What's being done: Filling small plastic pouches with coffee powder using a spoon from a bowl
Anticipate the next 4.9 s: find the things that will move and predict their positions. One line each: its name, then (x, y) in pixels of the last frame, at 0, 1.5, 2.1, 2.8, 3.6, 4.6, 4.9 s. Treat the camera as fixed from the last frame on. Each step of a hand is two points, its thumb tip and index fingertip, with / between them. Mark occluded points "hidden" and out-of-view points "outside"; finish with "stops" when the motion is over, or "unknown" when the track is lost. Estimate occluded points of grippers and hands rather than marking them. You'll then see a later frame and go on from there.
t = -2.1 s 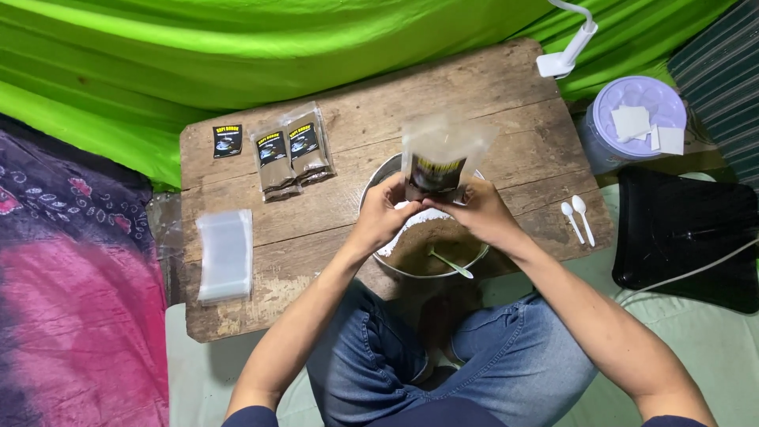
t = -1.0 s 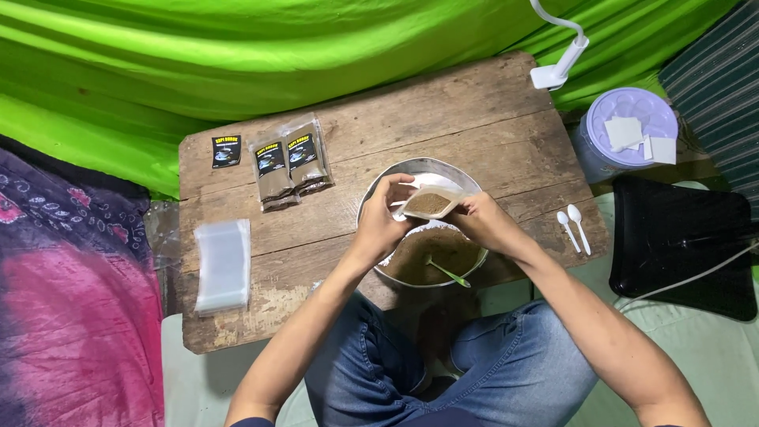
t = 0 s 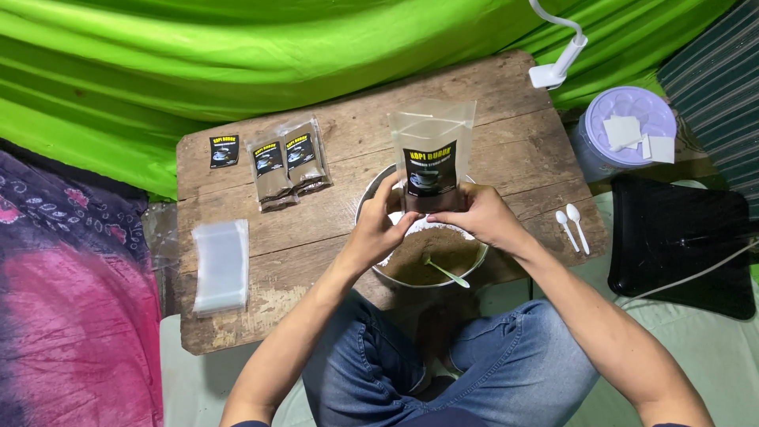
clear coffee pouch with black label: (431, 163) (424, 204) (424, 190) (420, 198) stops
left hand: (417, 215)/(411, 168) (426, 218)/(413, 208) (416, 216)/(422, 210) (426, 212)/(427, 208) (420, 219)/(431, 224) (430, 211)/(430, 216) (425, 211)/(427, 209)
right hand: (434, 222)/(436, 204) (430, 223)/(429, 207) (435, 211)/(430, 201) (433, 220)/(425, 213) (443, 211)/(440, 196) (439, 208)/(442, 200) (439, 206)/(444, 190)

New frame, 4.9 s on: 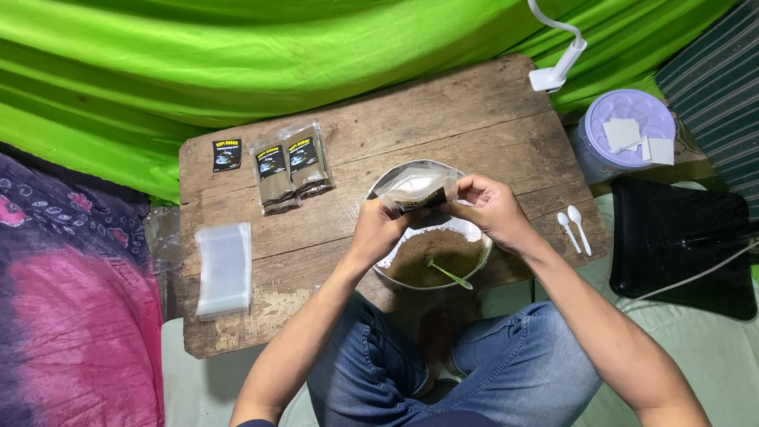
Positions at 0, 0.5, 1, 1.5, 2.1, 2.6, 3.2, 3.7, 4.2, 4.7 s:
clear coffee pouch with black label: (419, 193) (420, 199) (417, 195) (411, 198) (380, 208) (372, 191) (376, 195) (385, 193) (389, 190) (433, 209)
green plastic spoon: (449, 274) (449, 274) (449, 274) (449, 274) (449, 274) (442, 270) (426, 251) (426, 247) (442, 205) (424, 211)
left hand: (426, 212)/(429, 210) (430, 215)/(433, 205) (419, 212)/(428, 208) (421, 217)/(420, 184) (410, 204)/(384, 167) (409, 193)/(374, 150) (411, 201)/(380, 157) (421, 206)/(386, 156) (432, 205)/(391, 162) (447, 233)/(430, 174)
right hand: (440, 207)/(445, 190) (443, 206)/(446, 198) (439, 208)/(445, 172) (437, 216)/(433, 209) (447, 277)/(442, 243) (469, 287)/(455, 267) (435, 251)/(428, 249) (438, 243)/(431, 240) (474, 193)/(470, 184) (440, 202)/(441, 200)

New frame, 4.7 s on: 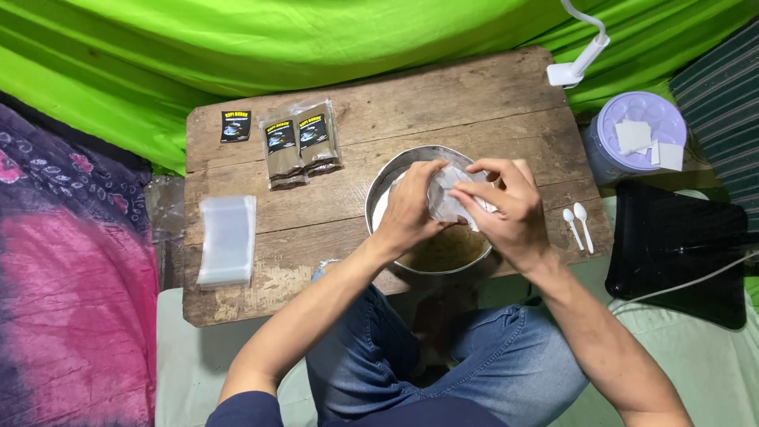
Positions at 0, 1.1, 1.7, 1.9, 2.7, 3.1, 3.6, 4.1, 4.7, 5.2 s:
left hand: (457, 221)/(447, 159) (441, 189)/(458, 165) (441, 193)/(460, 165) (448, 196)/(466, 168) (452, 196)/(453, 161) (450, 198)/(465, 163) (448, 197)/(464, 164) (450, 194)/(467, 164) (452, 201)/(460, 162) (460, 196)/(473, 170)
right hand: (457, 189)/(458, 186) (453, 198)/(455, 196) (460, 198)/(459, 199) (456, 206)/(456, 204) (455, 189)/(461, 189) (455, 200)/(456, 198) (459, 206)/(455, 198) (463, 200)/(462, 195) (462, 203)/(461, 196) (458, 207)/(455, 208)

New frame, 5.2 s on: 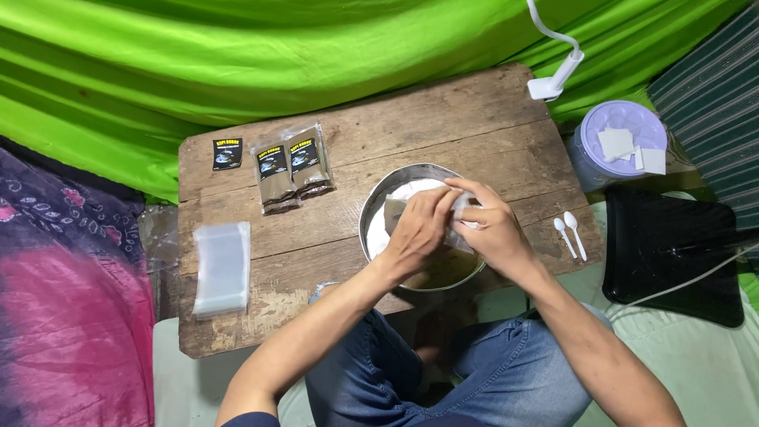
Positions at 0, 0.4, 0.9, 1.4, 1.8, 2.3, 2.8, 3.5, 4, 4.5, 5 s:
left hand: (450, 209)/(460, 184) (438, 204)/(450, 178) (448, 211)/(452, 180) (446, 205)/(457, 180) (433, 206)/(443, 170) (413, 229)/(423, 179) (428, 247)/(428, 187) (436, 248)/(428, 194) (426, 232)/(415, 189) (433, 238)/(426, 195) (433, 235)/(422, 192)
right hand: (449, 220)/(446, 221) (448, 224)/(446, 217) (454, 216)/(448, 211) (454, 225)/(446, 221) (465, 211)/(456, 208) (473, 203)/(469, 198) (459, 215)/(457, 211) (462, 217)/(460, 212) (468, 210)/(469, 206) (461, 214)/(460, 210) (468, 214)/(468, 210)

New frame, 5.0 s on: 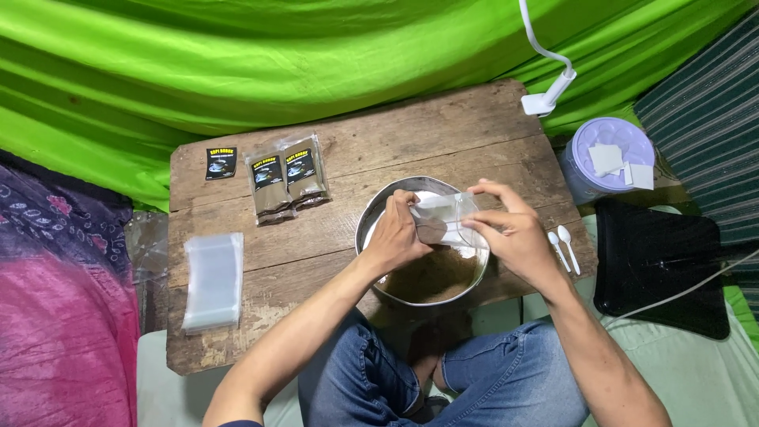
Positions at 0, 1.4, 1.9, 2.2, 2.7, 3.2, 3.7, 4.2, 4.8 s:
right hand: (463, 224)/(463, 219) (469, 220)/(468, 213) (453, 224)/(451, 218) (461, 219)/(461, 213) (467, 215)/(467, 211) (472, 217)/(471, 214) (463, 218)/(464, 214) (452, 228)/(447, 223) (455, 221)/(453, 217)

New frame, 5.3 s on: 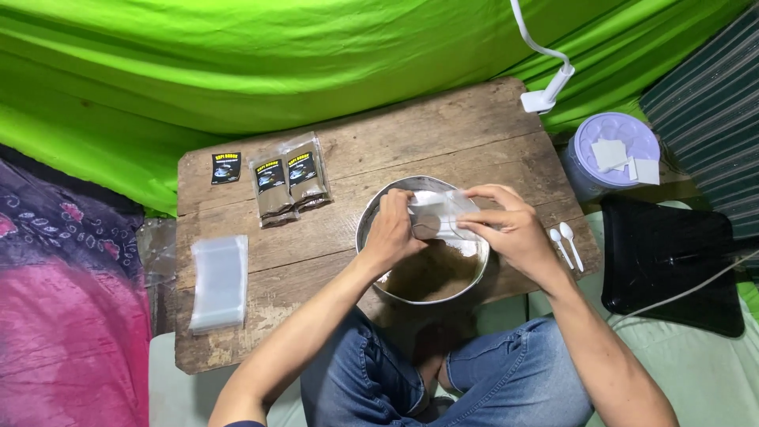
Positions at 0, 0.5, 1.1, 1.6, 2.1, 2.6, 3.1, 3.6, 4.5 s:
left hand: (423, 246)/(412, 196) (432, 251)/(420, 200) (426, 246)/(410, 195) (435, 250)/(419, 198) (427, 246)/(411, 196) (434, 253)/(422, 201) (427, 246)/(409, 193) (437, 258)/(422, 203) (429, 250)/(411, 197)

